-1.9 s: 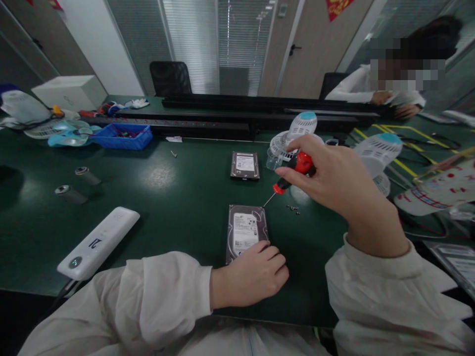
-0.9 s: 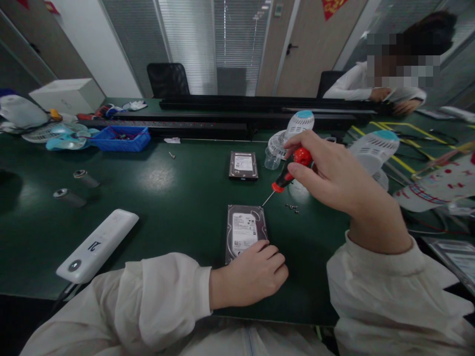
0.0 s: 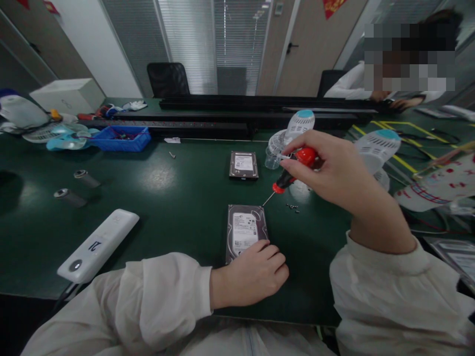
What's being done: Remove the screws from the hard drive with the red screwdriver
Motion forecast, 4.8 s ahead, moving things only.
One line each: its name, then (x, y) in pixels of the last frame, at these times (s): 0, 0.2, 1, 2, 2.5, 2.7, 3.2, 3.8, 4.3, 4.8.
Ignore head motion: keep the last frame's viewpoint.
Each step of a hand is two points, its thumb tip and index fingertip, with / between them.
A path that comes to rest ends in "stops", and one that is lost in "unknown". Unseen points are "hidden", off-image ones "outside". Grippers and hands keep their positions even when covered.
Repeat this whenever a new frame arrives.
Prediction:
right hand: (282, 161)/(286, 156) (280, 159)/(289, 158) (292, 171)/(281, 158) (286, 166)/(282, 153) (281, 167)/(283, 149) (285, 167)/(286, 148) (292, 169)/(286, 145) (284, 167)/(286, 150) (279, 170)/(286, 151) (282, 159)/(281, 148)

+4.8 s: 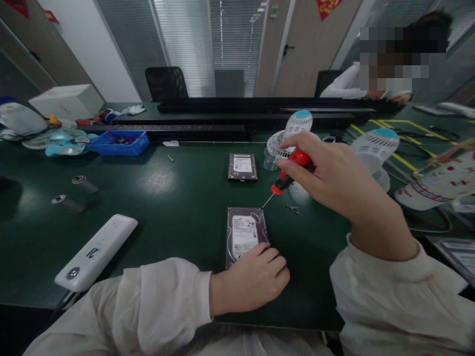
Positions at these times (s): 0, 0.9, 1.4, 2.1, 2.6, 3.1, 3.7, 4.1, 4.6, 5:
right hand: (280, 162)/(278, 150) (280, 162)/(282, 149) (279, 169)/(280, 159) (287, 170)/(277, 143) (294, 169)/(286, 145) (292, 170)/(285, 153) (290, 177)/(283, 154) (293, 171)/(286, 158) (292, 174)/(284, 158) (297, 169)/(281, 152)

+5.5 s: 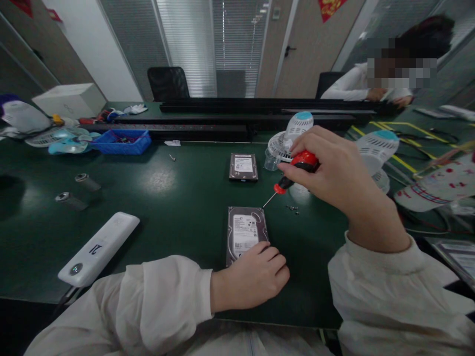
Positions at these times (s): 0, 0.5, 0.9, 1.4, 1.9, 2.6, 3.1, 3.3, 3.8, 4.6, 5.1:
right hand: (279, 166)/(291, 162) (294, 170)/(283, 159) (277, 174)/(277, 170) (280, 167)/(278, 149) (285, 162)/(290, 151) (294, 174)/(284, 156) (286, 171)/(286, 153) (291, 172)/(290, 155) (297, 174)/(286, 157) (289, 172)/(285, 153) (292, 174)/(283, 154)

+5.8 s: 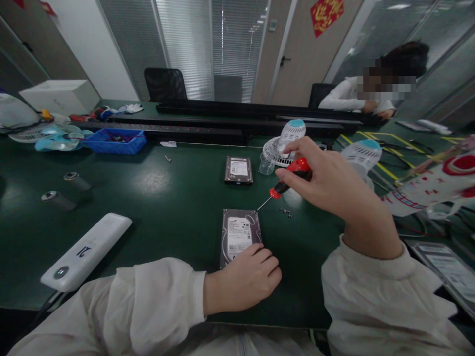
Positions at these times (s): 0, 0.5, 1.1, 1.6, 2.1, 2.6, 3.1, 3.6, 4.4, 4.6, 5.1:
red and black screwdriver: (284, 184) (282, 185) (282, 181) (280, 181) (281, 182) (282, 185) (281, 181) (281, 178) (281, 180) (284, 179) (300, 201)
right hand: (278, 172)/(282, 155) (273, 173)/(279, 159) (283, 173)/(279, 152) (284, 174)/(275, 155) (278, 175)/(275, 159) (274, 169)/(284, 166) (273, 168)/(280, 157) (276, 170)/(278, 153) (277, 174)/(279, 157) (280, 171)/(281, 154) (296, 200)/(292, 193)

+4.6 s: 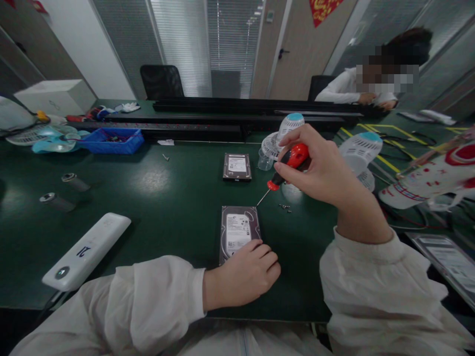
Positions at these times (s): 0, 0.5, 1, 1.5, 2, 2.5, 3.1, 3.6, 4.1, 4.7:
red and black screwdriver: (281, 174) (298, 194) (284, 241) (285, 245) (284, 250) stops
left hand: (275, 274)/(275, 267) (275, 275)/(274, 268) (276, 279)/(274, 272) (271, 275)/(273, 263) (256, 265)/(264, 251) (256, 266)/(264, 251) (257, 268)/(264, 251) stops
right hand: (277, 166)/(277, 149) (293, 194)/(289, 188) (287, 259)/(274, 249) (285, 273)/(270, 251) (300, 235)/(294, 231) (292, 210)/(291, 216) (290, 210)/(288, 212) (292, 211)/(289, 215) (291, 212)/(289, 215) (262, 229)/(262, 232)

